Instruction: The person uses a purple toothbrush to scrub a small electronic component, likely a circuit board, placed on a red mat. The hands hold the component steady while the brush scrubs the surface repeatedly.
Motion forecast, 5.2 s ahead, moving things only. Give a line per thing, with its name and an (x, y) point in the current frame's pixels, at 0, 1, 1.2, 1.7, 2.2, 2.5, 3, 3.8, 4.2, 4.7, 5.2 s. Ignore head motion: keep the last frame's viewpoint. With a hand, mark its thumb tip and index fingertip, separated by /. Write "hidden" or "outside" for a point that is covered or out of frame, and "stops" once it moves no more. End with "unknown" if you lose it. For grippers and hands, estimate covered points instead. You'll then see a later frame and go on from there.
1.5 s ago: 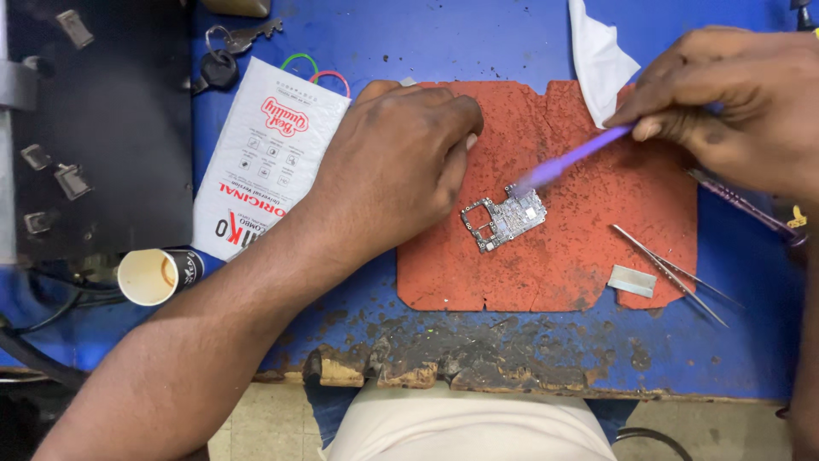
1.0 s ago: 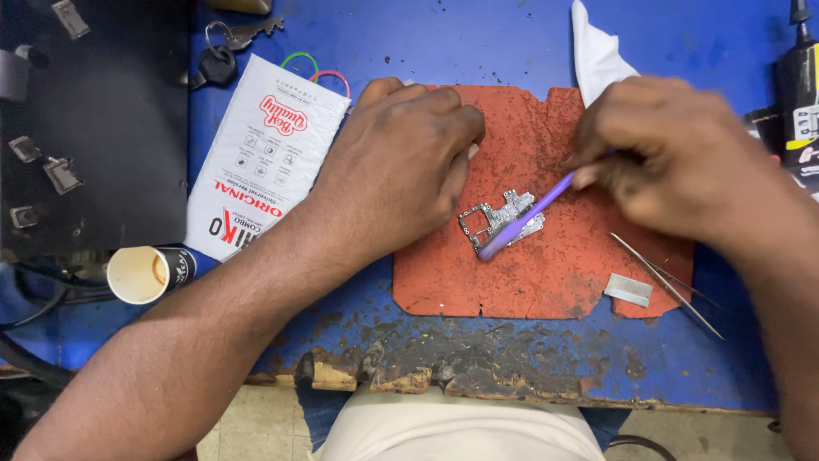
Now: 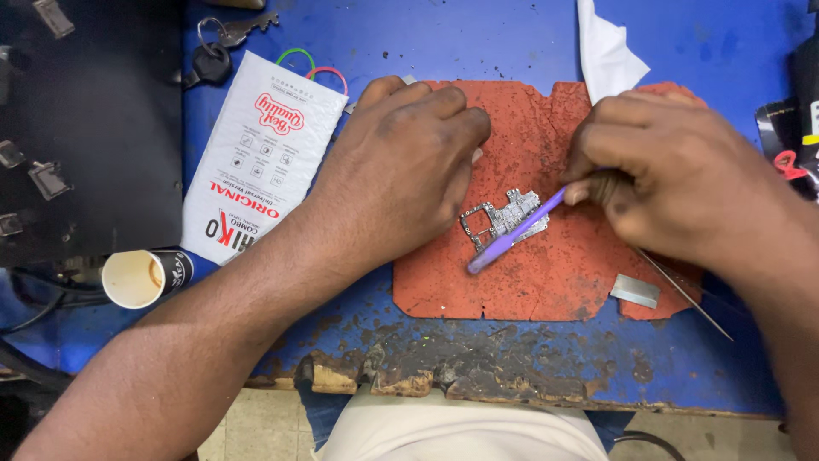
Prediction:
purple toothbrush: (544, 210) (554, 206) (598, 177) (538, 213) (594, 172) (582, 172) (552, 184) (581, 164) (594, 159) (555, 191) (590, 171)
right hand: (606, 174)/(602, 164) (598, 168)/(604, 153) (617, 160)/(614, 147) (587, 178)/(591, 166) (610, 157)/(610, 144) (617, 155)/(617, 142) (605, 150)/(610, 135) (615, 147)/(617, 134) (611, 145)/(617, 130) (611, 163)/(615, 148) (612, 161)/(624, 143)

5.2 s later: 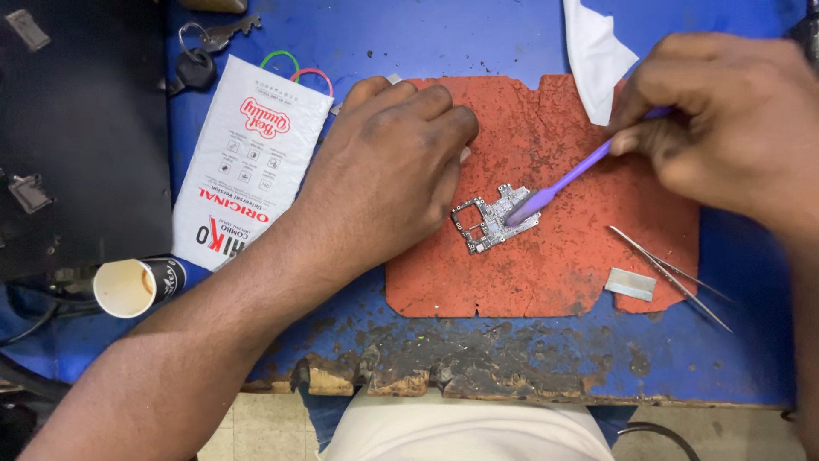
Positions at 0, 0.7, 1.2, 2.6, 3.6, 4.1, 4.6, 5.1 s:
purple toothbrush: (585, 165) (583, 164) (567, 177) (598, 149) (567, 160) (573, 160) (557, 173) (582, 156)
right hand: (607, 154)/(618, 136) (611, 143)/(611, 132) (610, 151)/(613, 135) (613, 140)/(616, 121) (611, 135)/(606, 123) (610, 145)/(609, 128) stops

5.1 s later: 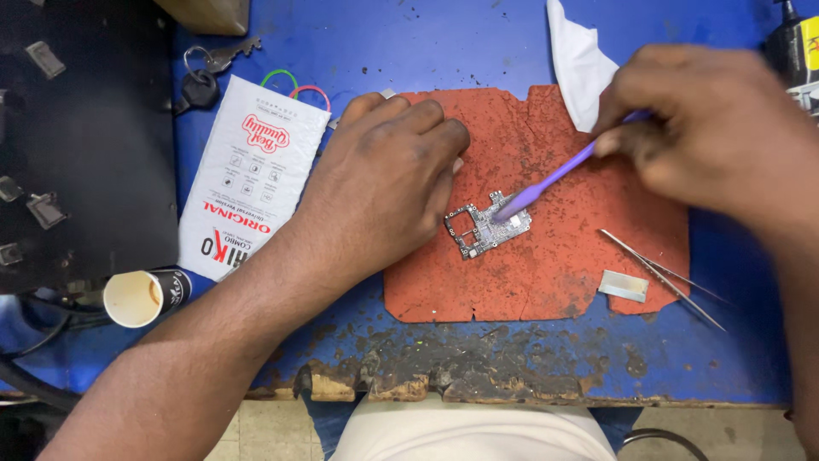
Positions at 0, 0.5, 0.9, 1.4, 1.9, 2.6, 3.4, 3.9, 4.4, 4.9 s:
purple toothbrush: (572, 163) (535, 198) (525, 208) (562, 186) (580, 166) (543, 189) (551, 192) (531, 207) (568, 163) (550, 175)
right hand: (598, 155)/(598, 139) (566, 163)/(576, 142) (584, 177)/(589, 166) (599, 170)/(594, 155) (605, 150)/(609, 135) (584, 167)/(585, 155) (596, 168)/(593, 156) (584, 175)/(581, 166) (592, 149)/(596, 130) (590, 149)/(592, 135)

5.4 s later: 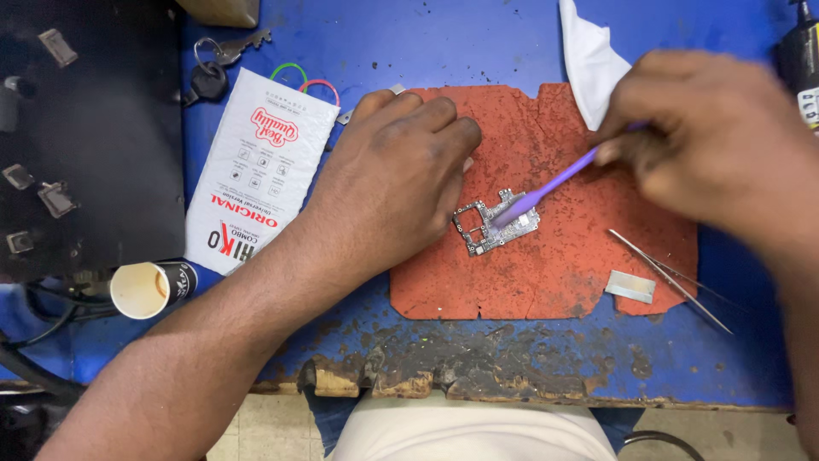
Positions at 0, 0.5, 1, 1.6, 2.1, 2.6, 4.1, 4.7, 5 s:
purple toothbrush: (571, 170) (564, 186) (575, 177) (585, 157) (557, 173) (577, 158) (567, 182) (545, 198) (552, 191)
right hand: (610, 150)/(616, 138) (593, 165)/(600, 150) (608, 155)/(608, 141) (603, 147)/(609, 129) (606, 148)/(609, 134) (605, 139)/(613, 123) (609, 163)/(615, 149) (606, 174)/(609, 165) (598, 163)/(598, 151)

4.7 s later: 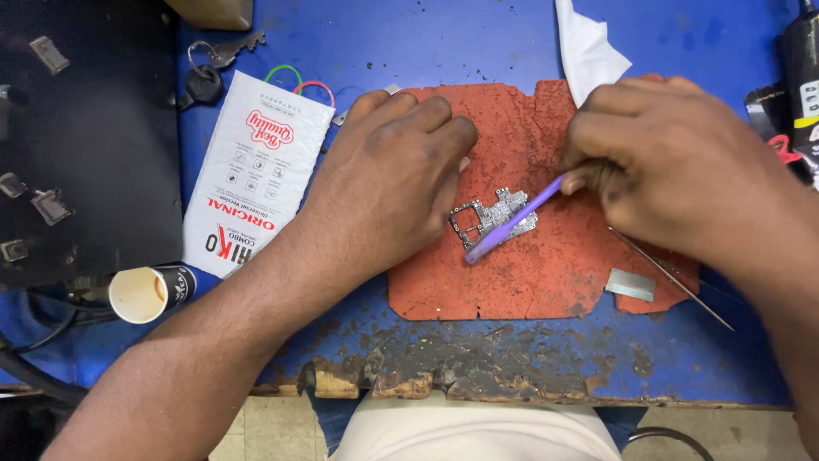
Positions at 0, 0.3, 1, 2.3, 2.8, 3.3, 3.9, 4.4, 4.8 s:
purple toothbrush: (541, 197) (547, 191) (534, 199) (553, 170) (567, 163) (551, 175) (575, 161) (538, 197) (545, 197)
right hand: (602, 173)/(605, 163) (594, 161)/(592, 150) (576, 164)/(582, 151) (607, 148)/(608, 135) (600, 148)/(599, 131) (598, 148)/(597, 134) (596, 152)/(602, 135) (592, 164)/(587, 154) (605, 169)/(600, 160)

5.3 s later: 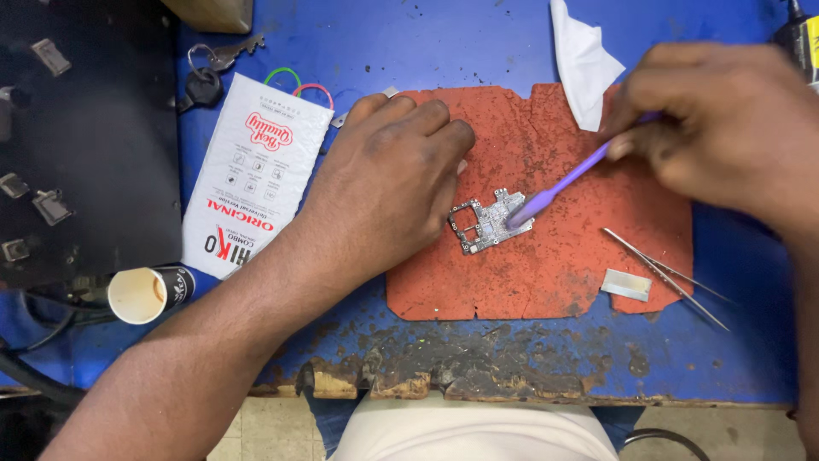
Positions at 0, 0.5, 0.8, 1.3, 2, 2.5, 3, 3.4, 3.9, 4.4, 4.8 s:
purple toothbrush: (585, 166) (551, 184) (574, 135) (514, 109) (428, 176) (436, 183) (431, 182) (417, 160) (417, 159) (416, 159) (437, 184)
left hand: (453, 168)/(456, 152) (453, 170)/(457, 153) (479, 150)/(486, 95) (459, 161)/(454, 150) (454, 177)/(438, 160) (444, 184)/(444, 160) (444, 183)/(444, 159) (450, 180)/(443, 164) (446, 178)/(442, 164) (445, 180)/(452, 159) (451, 182)/(454, 159)
right hand: (599, 153)/(601, 138) (585, 159)/(584, 147) (589, 138)/(589, 122) (589, 107)/(596, 80) (567, 139)/(549, 130) (554, 153)/(539, 141) (548, 192)/(530, 175) (553, 200)/(535, 185) stops

